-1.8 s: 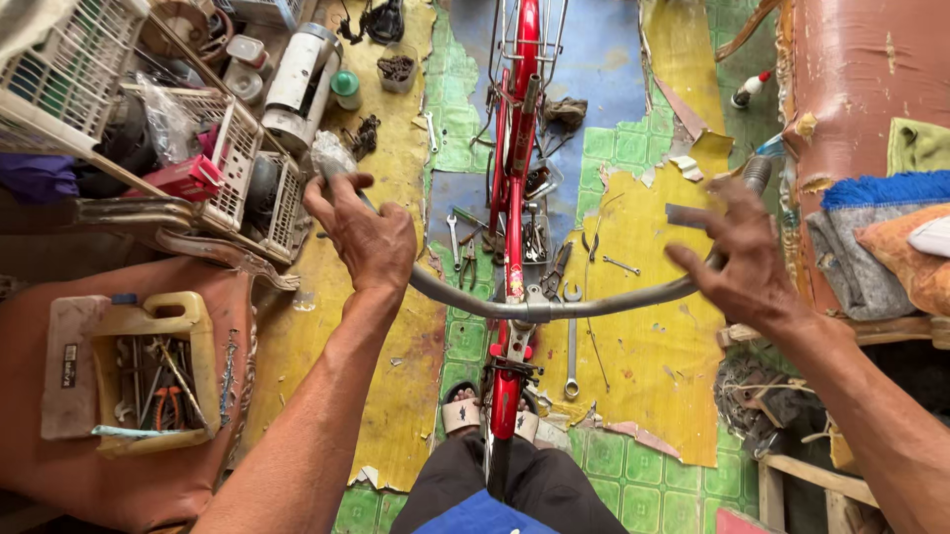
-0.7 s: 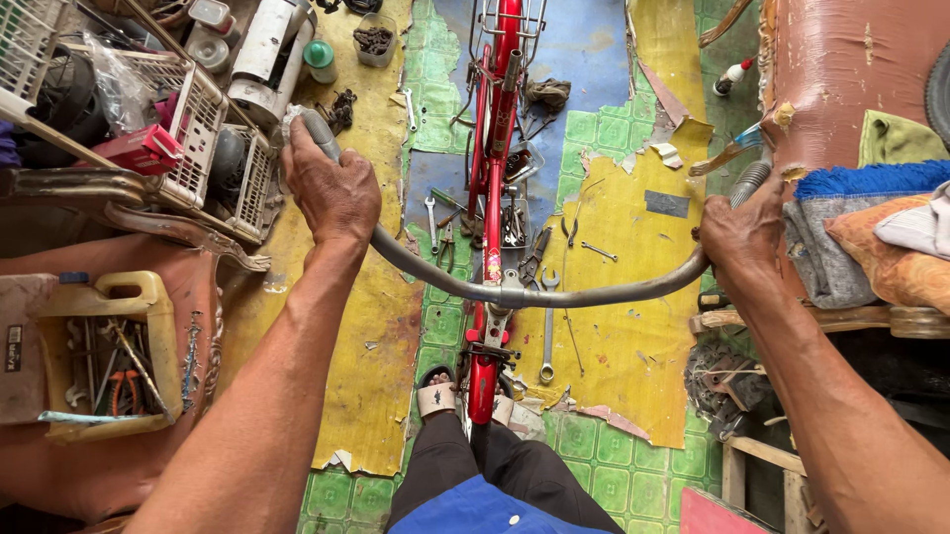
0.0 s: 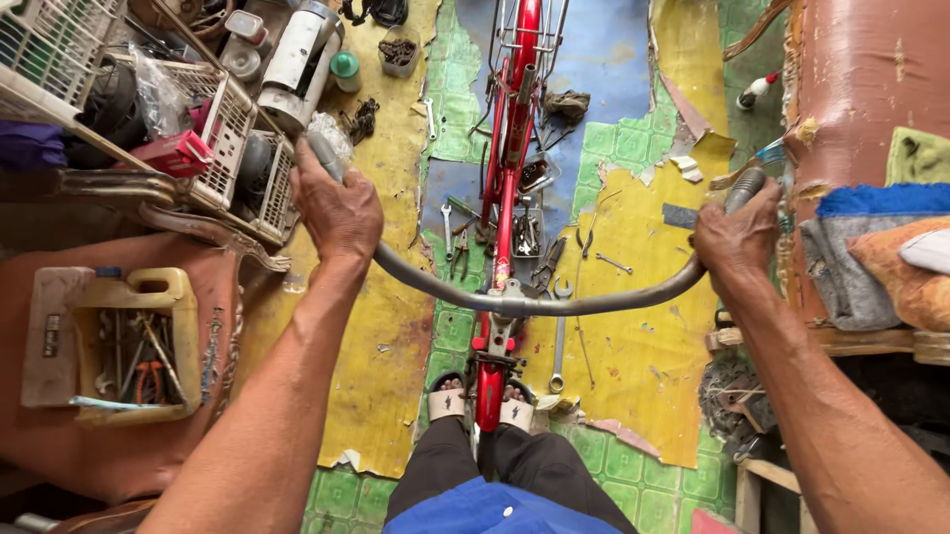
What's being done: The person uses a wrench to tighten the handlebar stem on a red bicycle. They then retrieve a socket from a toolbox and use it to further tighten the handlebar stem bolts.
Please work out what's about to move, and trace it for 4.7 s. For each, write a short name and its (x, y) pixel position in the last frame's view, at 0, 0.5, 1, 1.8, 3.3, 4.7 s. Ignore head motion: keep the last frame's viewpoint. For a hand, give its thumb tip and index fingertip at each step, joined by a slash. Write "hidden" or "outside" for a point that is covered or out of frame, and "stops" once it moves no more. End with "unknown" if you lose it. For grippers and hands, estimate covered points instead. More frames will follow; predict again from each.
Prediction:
left hand: (349, 176)/(297, 139) (361, 169)/(318, 129) (359, 168)/(306, 132) (349, 182)/(304, 145) (445, 305)/(447, 324) (457, 276)/(443, 279)
right hand: (716, 209)/(755, 185) (724, 226)/(767, 207) (723, 225)/(764, 203) (714, 211)/(760, 183) (707, 200)/(751, 171) (716, 198)/(758, 178)

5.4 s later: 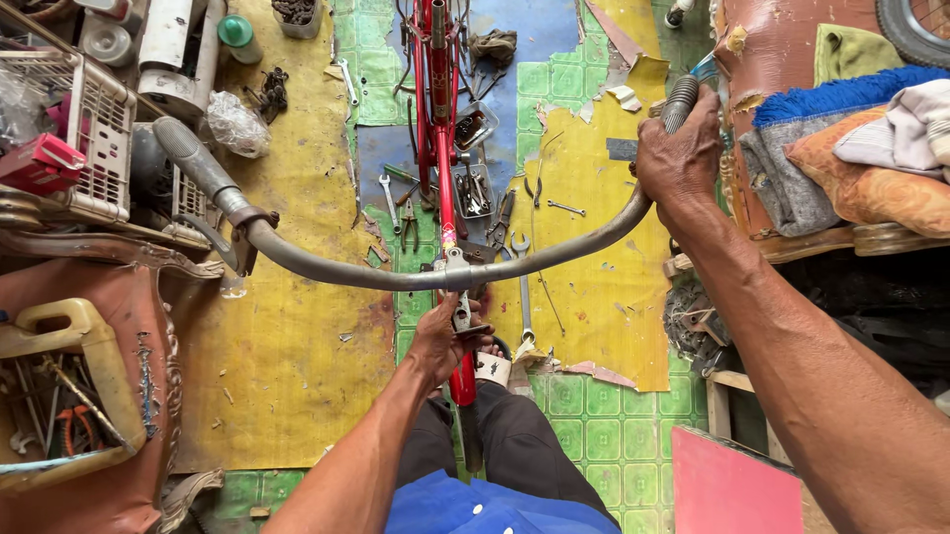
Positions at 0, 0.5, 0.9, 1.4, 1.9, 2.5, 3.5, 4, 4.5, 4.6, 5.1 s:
left hand: (451, 286)/(475, 302) (439, 290)/(480, 295) (439, 291)/(479, 292) (427, 288)/(472, 312) (446, 283)/(470, 288) (445, 274)/(468, 284) (221, 101)/(169, 113) (231, 130)/(217, 124) (225, 245)/(233, 250) (323, 281)/(340, 291) (449, 280)/(479, 297)
right hand: (653, 124)/(698, 85) (658, 121)/(699, 82) (661, 129)/(709, 91) (663, 131)/(708, 88) (660, 130)/(712, 92) (661, 119)/(696, 95) (658, 138)/(698, 108) (666, 137)/(696, 110) (661, 129)/(703, 107) (660, 123)/(698, 103) (658, 126)/(693, 106)

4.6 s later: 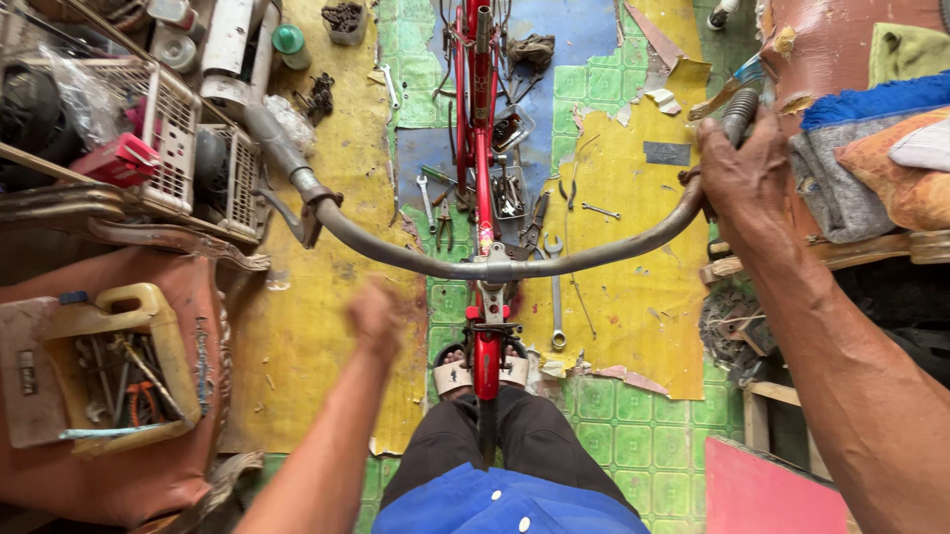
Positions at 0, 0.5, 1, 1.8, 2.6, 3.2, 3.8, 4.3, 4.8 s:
red bicycle with grey handlebar: (496, 268) (493, 271) (493, 270) (497, 264) (497, 262) (456, 258) stops
left hand: (367, 273)/(381, 284) (486, 277)/(515, 293) (480, 281)/(511, 293) (455, 284)/(471, 299) (473, 275)/(495, 277) (401, 294)/(395, 290) outside outside outside
right hand: (704, 123)/(744, 103) (703, 126)/(739, 107) (701, 128)/(730, 114) (701, 118)/(759, 79) (708, 137)/(735, 85) (493, 146)/(495, 107) (271, 492)/(246, 472) (267, 504)/(249, 487) (276, 481)/(260, 465)

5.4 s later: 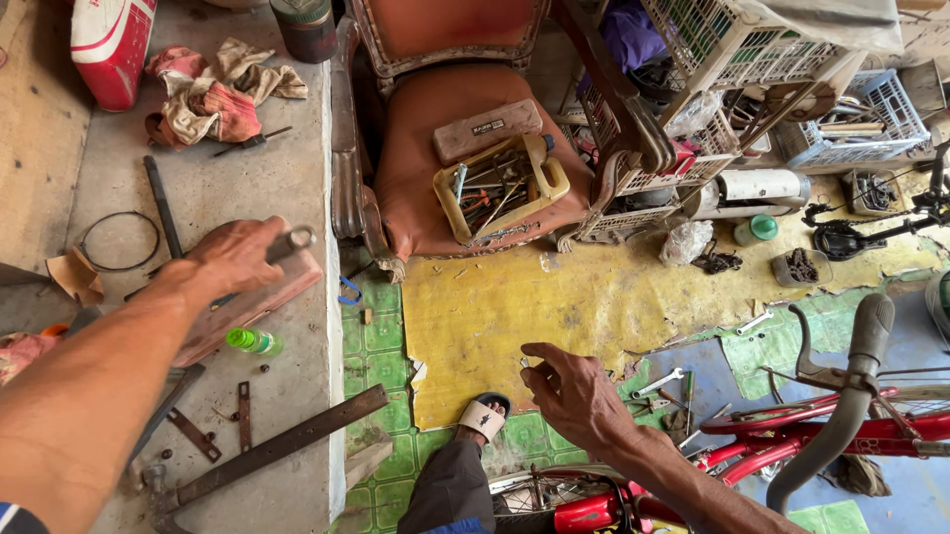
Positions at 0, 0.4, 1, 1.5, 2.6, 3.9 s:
large silver adjustable wrench: (200, 285) (148, 246) (93, 323) stops
red socket set case: (237, 297) (237, 297) (234, 289) (230, 288) (249, 258) (214, 240)
left hand: (271, 273)/(276, 235) (201, 231)/(178, 198) (250, 267)/(214, 224) (246, 345)/(216, 244) (270, 299)/(228, 230) (138, 257)/(134, 227)
right hand: (528, 374)/(523, 350) (516, 367)/(511, 344) (360, 282)/(353, 251) (321, 277)/(318, 261) (288, 267)/(293, 283) (302, 218)/(295, 223)

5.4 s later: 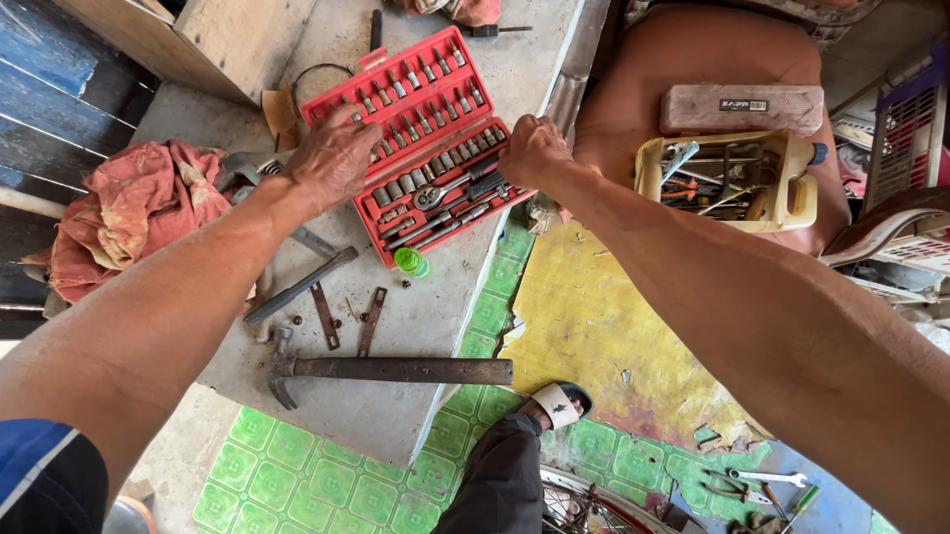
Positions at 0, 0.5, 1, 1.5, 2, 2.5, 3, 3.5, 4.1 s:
red socket set case: (420, 151) (423, 155) (499, 200) stops
ratchet wrench with black handle: (453, 184) (453, 184) (456, 195) (583, 143) outside hidden hidden hidden hidden
small metal socket bit: hidden (368, 152) (365, 127) (473, 75) outside outside outside hidden outside
left hand: (359, 158)/(370, 145) (354, 160)/(374, 141) (352, 122)/(356, 116) (460, 77)/(460, 77) outside outside outside unknown
right hand: (502, 141)/(519, 147) (494, 156)/(512, 143) (468, 191)/(473, 188) (577, 146)/(562, 156) outside unknown

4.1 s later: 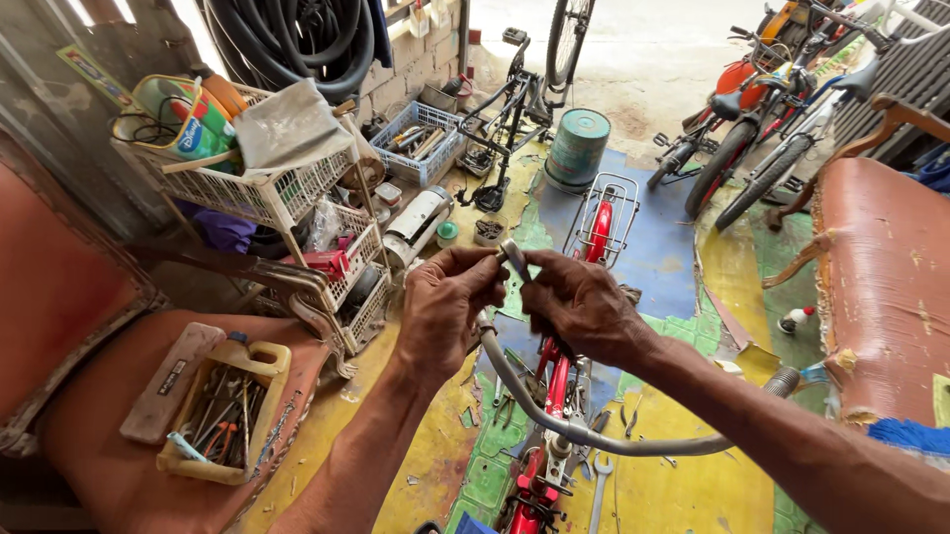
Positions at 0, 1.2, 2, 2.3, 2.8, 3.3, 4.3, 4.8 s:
ratchet wrench with black handle: (530, 285) (602, 386) (589, 398) (584, 394) (605, 396) (612, 399) (616, 406) (614, 420)
left hand: (489, 260)/(495, 255) (574, 406)/(579, 403) (579, 454)/(568, 438) (579, 455)/(568, 436) (578, 449)/(567, 433) (568, 450)/(533, 442) stops
right hand: (523, 291)/(510, 259) (597, 398)/(593, 398) (592, 411)/(576, 405) (589, 407)/(575, 407) (600, 414)/(594, 404) (603, 401)/(603, 396) (606, 404)/(605, 412) (600, 416)/(641, 437)

